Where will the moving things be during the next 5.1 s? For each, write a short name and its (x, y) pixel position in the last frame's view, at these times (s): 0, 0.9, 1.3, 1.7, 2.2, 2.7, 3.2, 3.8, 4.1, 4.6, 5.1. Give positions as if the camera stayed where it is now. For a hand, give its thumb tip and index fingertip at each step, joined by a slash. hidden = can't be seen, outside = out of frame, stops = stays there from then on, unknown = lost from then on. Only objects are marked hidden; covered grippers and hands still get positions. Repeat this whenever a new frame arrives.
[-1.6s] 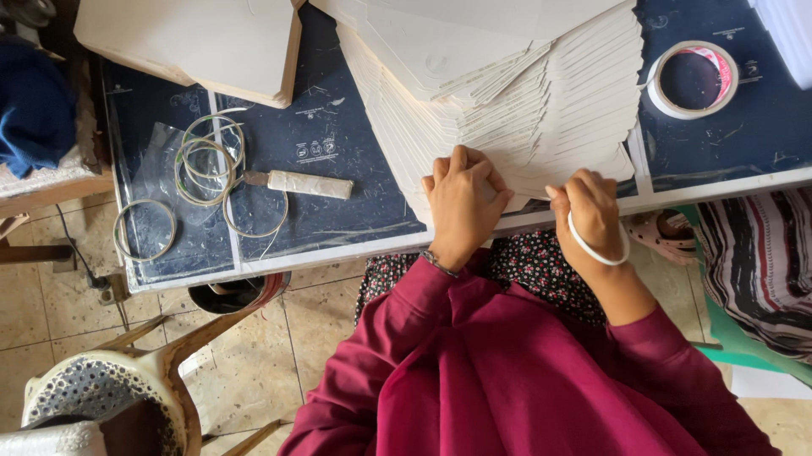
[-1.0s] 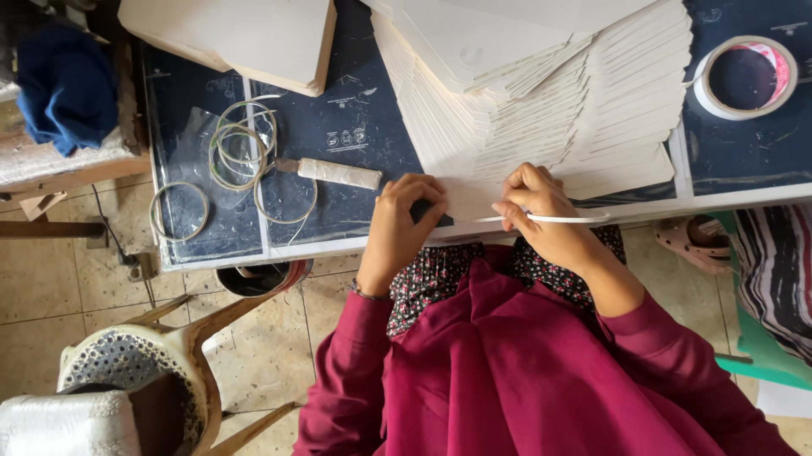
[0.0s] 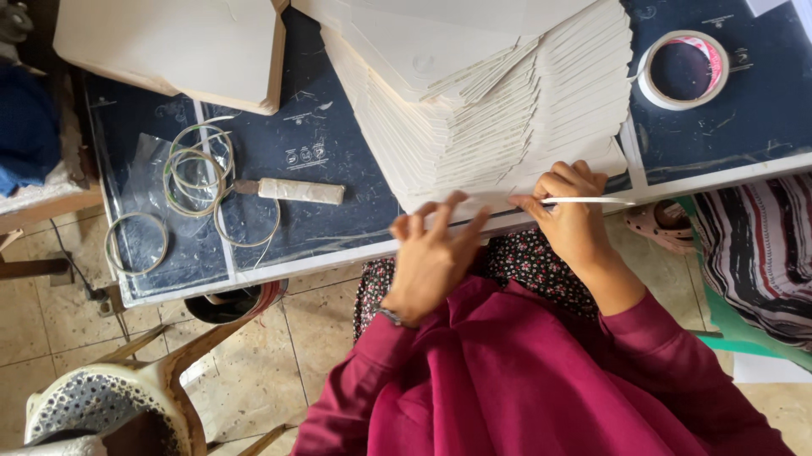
thin white tape roll: (589, 200) (590, 227) (588, 254) (530, 210) (539, 217) (589, 194) (594, 217) (593, 234) (598, 252) (519, 207) (534, 224)
left hand: (476, 237)/(488, 213) (501, 196)/(491, 193) (502, 197)/(489, 193) (407, 216)/(404, 212) (425, 231)/(412, 227) (471, 237)/(477, 213) (501, 266)/(506, 223) (503, 199)/(491, 196) (505, 198)/(491, 196) (406, 224)/(405, 222) (429, 234)/(413, 229)
right hand: (508, 199)/(542, 203) (543, 179)/(534, 173) (559, 210)/(551, 235) (461, 212)/(477, 230) (480, 209)/(497, 215) (509, 199)/(547, 206) (541, 183)/(548, 205) (547, 186)/(550, 175) (576, 205)/(563, 230) (449, 210)/(470, 227) (474, 206)/(489, 214)

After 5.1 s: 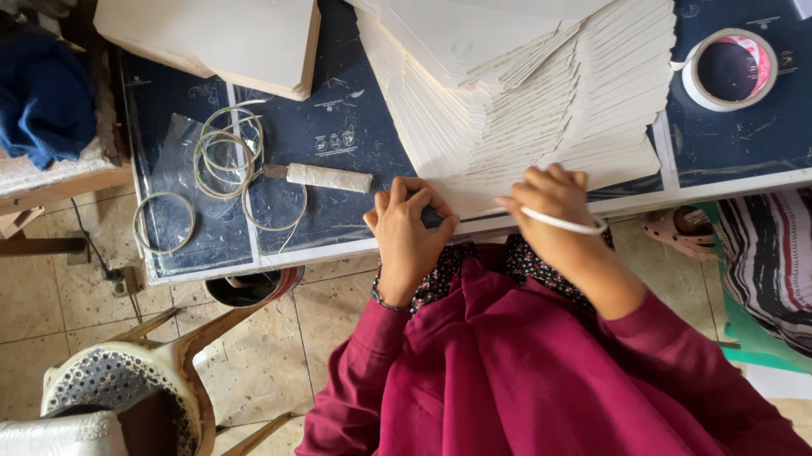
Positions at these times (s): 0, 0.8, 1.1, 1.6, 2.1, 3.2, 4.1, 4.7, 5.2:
thin white tape roll: (565, 220) (642, 202) (610, 223) (630, 233) (611, 204) (621, 188) (623, 207) (646, 223) (547, 200)
left hand: (457, 226)/(442, 221) (538, 250)/(545, 230) (528, 261)/(533, 220) (533, 194)/(521, 190) (481, 168)/(481, 161) (472, 226)/(483, 216) (523, 193)/(525, 188) (529, 195)/(516, 190) (437, 217)/(435, 215)
right hand: (503, 200)/(518, 209) (568, 190)/(591, 192) (570, 174)/(573, 194) (591, 181)/(587, 184) (533, 192)/(543, 219) (540, 196)/(574, 204) (559, 181)/(567, 187) (577, 201)/(578, 225) (477, 205)/(490, 225)

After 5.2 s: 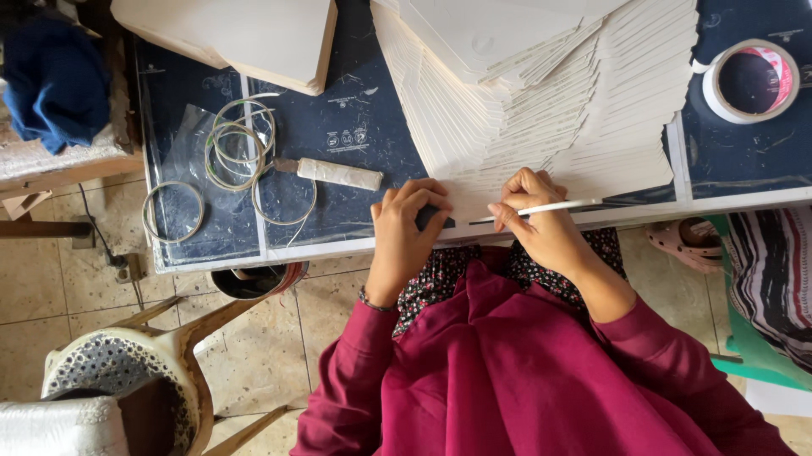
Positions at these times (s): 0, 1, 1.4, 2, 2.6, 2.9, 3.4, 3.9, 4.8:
thin white tape roll: (561, 205) (632, 198) (655, 178) (622, 227) (635, 241) (649, 228) (559, 204) (623, 201) (651, 213)
left hand: (449, 217)/(448, 214) (508, 235)/(519, 213) (495, 204)/(507, 205) (542, 259)/(558, 223) (546, 200)/(535, 196) (541, 192)/(529, 188) (454, 215)/(447, 211) (467, 226)/(454, 217) (540, 218)/(544, 215)
right hand: (489, 206)/(501, 227) (549, 199)/(585, 210) (581, 197)/(602, 196) (580, 186)/(577, 204) (595, 198)/(592, 209) (584, 192)/(585, 223) (490, 206)/(502, 226) (558, 194)/(576, 208) (583, 190)/(584, 207)

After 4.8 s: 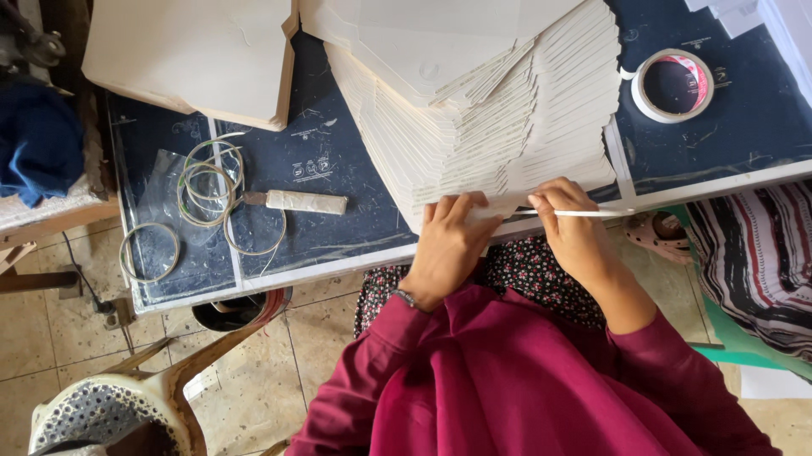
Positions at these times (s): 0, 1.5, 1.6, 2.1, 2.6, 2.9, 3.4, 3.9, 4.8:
thin white tape roll: (593, 213) (701, 74) stops
stack of cream envelope blanks: (472, 91) (465, 48) (463, 47) (462, 66) (455, 82) (461, 101) (475, 60) outside (494, 25)
left hand: (492, 227)/(496, 224) (377, 153)/(362, 153) (373, 142)/(364, 153) (371, 85)/(373, 99) (384, 128)/(358, 125) (381, 137)/(355, 134) (370, 126)/(343, 119) outside (373, 56)/(332, 11)
right hand: (529, 198)/(533, 213) outside outside (538, 38)/(570, 3) (529, 61)/(583, 65) (532, 72)/(597, 61) (579, 103)/(590, 34) (609, 71)/(663, 27) (572, 64)/outside

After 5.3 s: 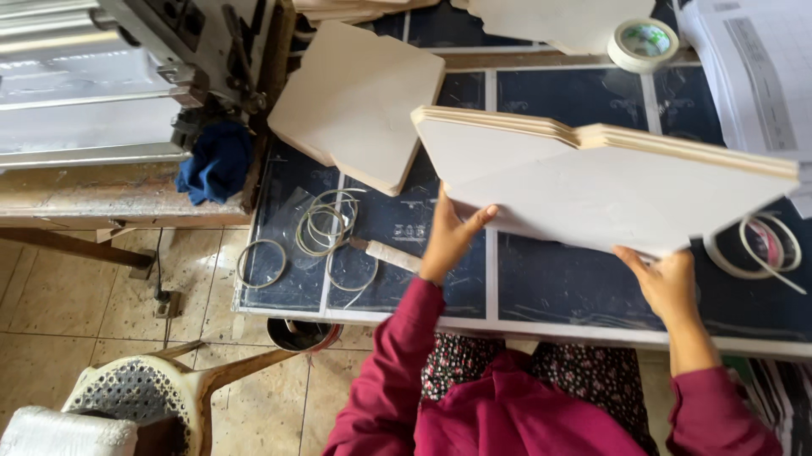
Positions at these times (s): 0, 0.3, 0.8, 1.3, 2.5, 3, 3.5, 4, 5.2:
stack of cream envelope blanks: (586, 184) (553, 118) (374, 89) (372, 94) (472, 136) (536, 170) (543, 174) (687, 68) (674, 63)
stack of cream envelope blanks: (359, 104) (359, 104) (359, 104) (354, 136) (455, 168) (514, 203) (524, 207) (664, 109) (639, 102)
left hand: (496, 209)/(467, 166) (429, 155)/(408, 154) (271, 128)/(275, 143) (320, 124)/(321, 143) (415, 169)/(399, 194) (447, 173)/(450, 202) (465, 197)/(458, 202) (550, 90)/(551, 77) (369, 63)/(361, 81)
right hand: (618, 249)/(634, 230) (575, 242)/(592, 221) (385, 137)/(395, 141) (372, 153)/(391, 172) (538, 178)/(548, 170) (606, 218)/(607, 208) (614, 227)/(629, 208) (769, 134)/(782, 100) (597, 271)/(603, 247)

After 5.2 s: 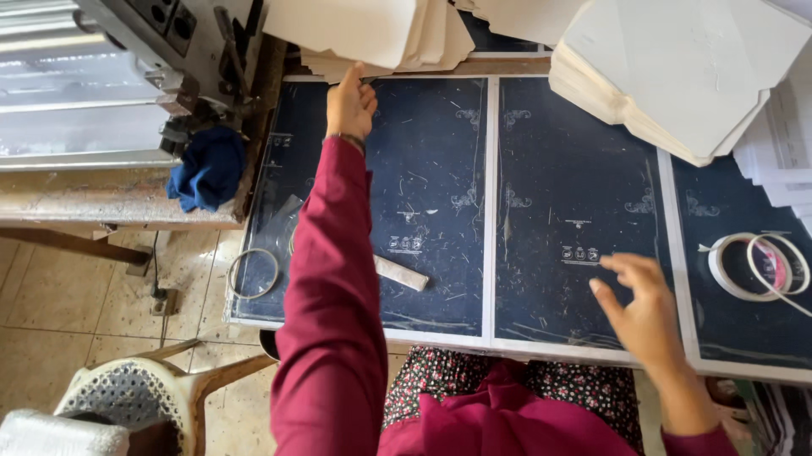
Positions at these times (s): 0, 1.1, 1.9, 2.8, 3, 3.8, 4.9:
stack of cream envelope blanks: (355, 25) outside (355, 8) (487, 197) (484, 194) (690, 295) (590, 268)
single cream envelope blank: hidden hidden hidden (445, 101) (465, 134) stops
left hand: (362, 63)/(354, 83) (365, 52)/(365, 54) (374, 35)/(373, 39) (444, 233)/(442, 227) (456, 233)/(434, 214) (512, 289)/(494, 245) (477, 267)/(474, 229)
right hand: (596, 286)/(603, 261) (607, 296)/(609, 295) (608, 294)/(610, 295) (578, 174)/(596, 187) (556, 178)/(589, 180) (686, 317)/(714, 273) unknown

